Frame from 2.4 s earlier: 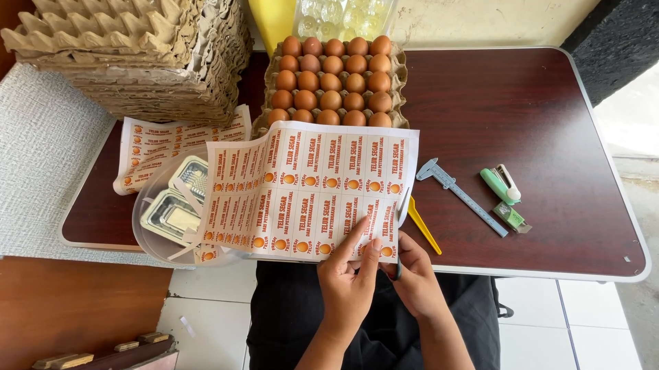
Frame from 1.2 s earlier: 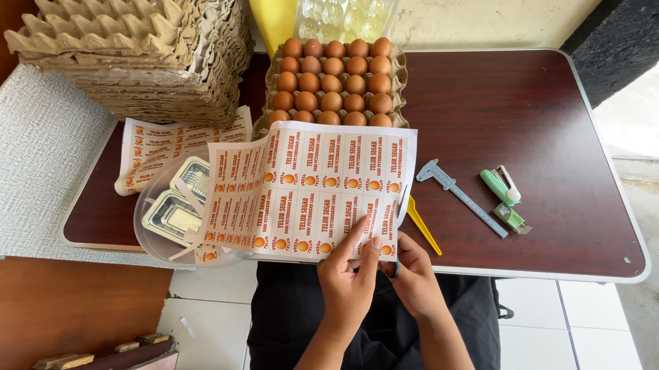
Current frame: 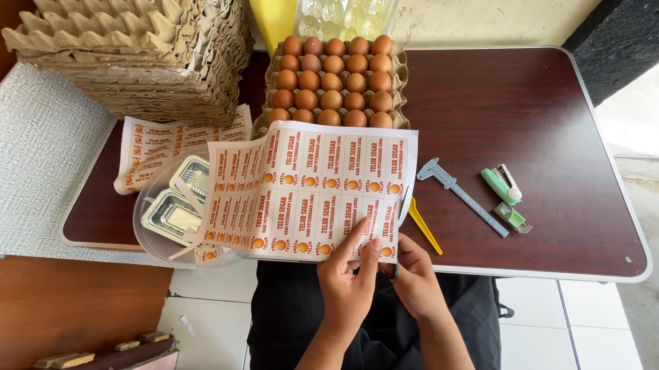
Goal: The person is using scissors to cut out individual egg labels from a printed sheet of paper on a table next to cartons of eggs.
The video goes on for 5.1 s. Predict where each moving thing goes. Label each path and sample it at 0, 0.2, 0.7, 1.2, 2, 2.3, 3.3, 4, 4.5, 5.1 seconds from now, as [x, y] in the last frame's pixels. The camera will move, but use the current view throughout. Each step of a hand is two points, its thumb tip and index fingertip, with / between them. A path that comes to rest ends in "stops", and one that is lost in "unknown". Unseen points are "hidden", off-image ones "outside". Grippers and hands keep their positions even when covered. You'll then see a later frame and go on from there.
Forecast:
right hand: [381, 262]/[373, 233] [381, 261]/[373, 235] [382, 260]/[374, 232] [385, 253]/[377, 224] stops

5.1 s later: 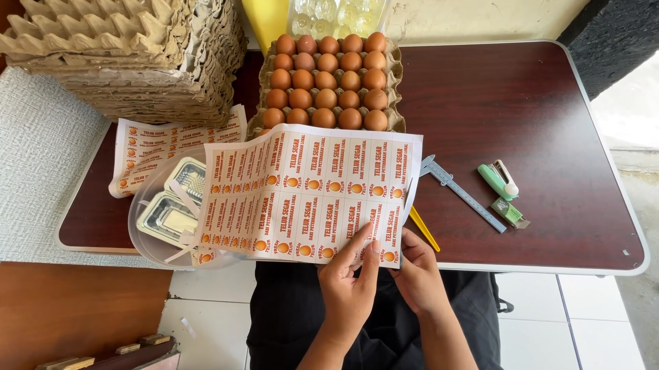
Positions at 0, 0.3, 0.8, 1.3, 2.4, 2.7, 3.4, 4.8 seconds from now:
left hand: [377, 247]/[372, 225] [377, 248]/[372, 226] [378, 249]/[373, 226] [376, 252]/[373, 232] [363, 256]/[363, 239] [365, 259]/[365, 241] [368, 261]/[366, 241] [376, 265]/[372, 242]

